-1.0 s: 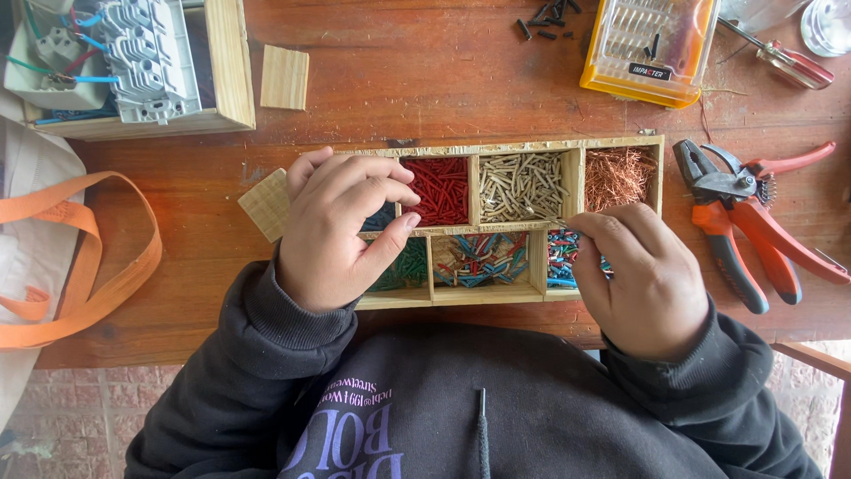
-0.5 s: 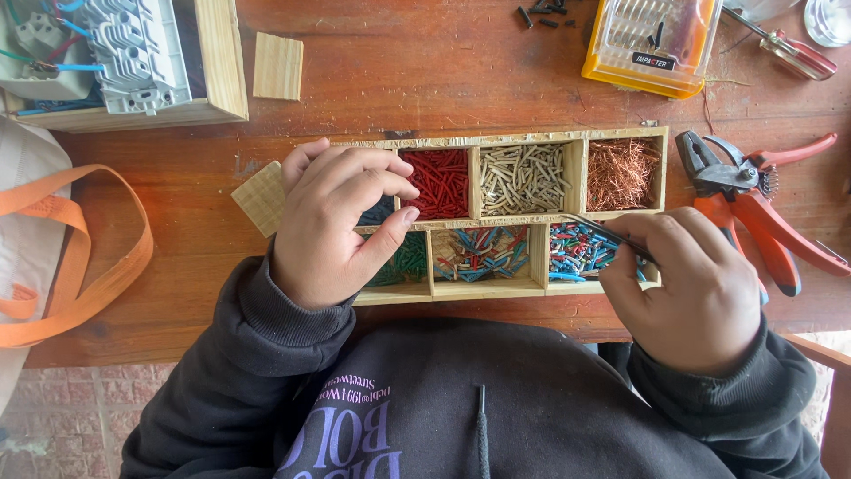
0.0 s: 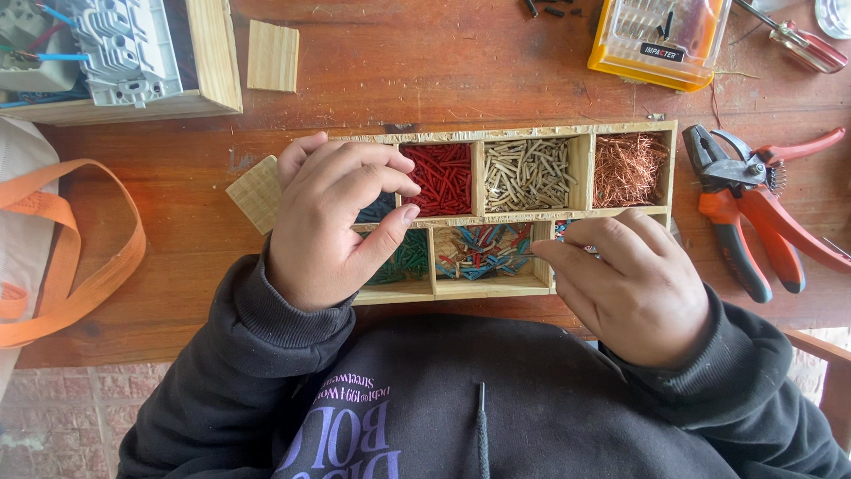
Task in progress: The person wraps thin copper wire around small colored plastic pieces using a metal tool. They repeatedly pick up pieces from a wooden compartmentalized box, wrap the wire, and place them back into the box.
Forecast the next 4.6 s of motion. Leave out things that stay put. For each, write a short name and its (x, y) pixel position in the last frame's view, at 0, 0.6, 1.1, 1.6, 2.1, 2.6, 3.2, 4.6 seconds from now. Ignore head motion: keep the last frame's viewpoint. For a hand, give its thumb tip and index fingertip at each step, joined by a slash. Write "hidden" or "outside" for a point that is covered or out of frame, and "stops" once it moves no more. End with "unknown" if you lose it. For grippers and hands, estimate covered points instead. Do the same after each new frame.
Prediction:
curved metal tweezers: (592, 250) (564, 249) (549, 256) (533, 262) (609, 238) (542, 261) (564, 273) (657, 315)
small beige insulated wire piece: hidden hidden hidden (504, 255) (512, 250) hidden hidden (582, 289)
left hand: (411, 199)/(409, 199) (411, 202)/(408, 199) (456, 245)/(455, 235) (493, 255)/(489, 253) (498, 246)/(491, 258) (495, 246)/(486, 256) (536, 266)/(525, 277) (577, 297)/(565, 302)
right hand: (552, 261)/(536, 245) (531, 252)/(509, 236) (546, 271)/(533, 264) (564, 273)/(552, 264) (634, 244)/(624, 219) (529, 253)/(529, 242) (554, 278)/(537, 267) (572, 295)/(577, 290)

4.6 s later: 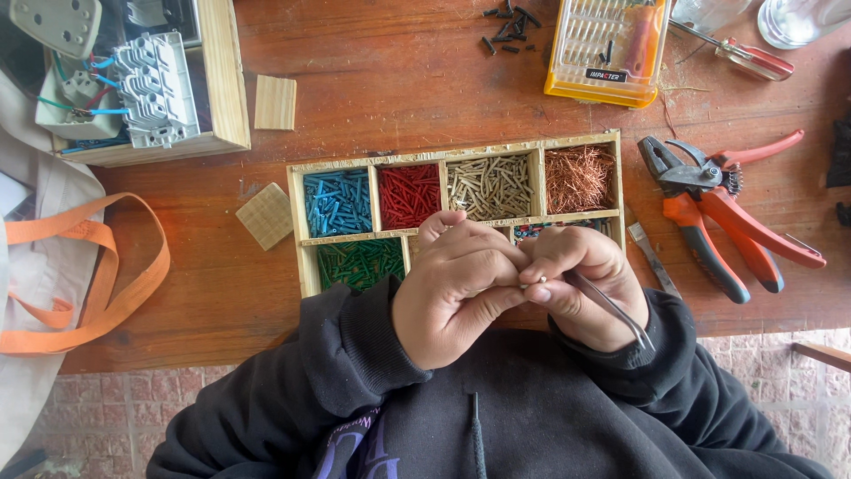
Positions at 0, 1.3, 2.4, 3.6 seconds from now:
curved metal tweezers: (605, 303) (615, 317) (617, 314) (683, 124)
small beige insulated wire piece: (536, 282) (531, 286) (534, 273) (585, 151)
left hand: (527, 288)/(522, 295) (524, 294)/(527, 297) (519, 283)/(530, 284) (596, 159)/(604, 156)
right hand: (530, 290)/(534, 284) (549, 290)/(547, 282) (540, 276)/(544, 274) (677, 152)/(678, 89)

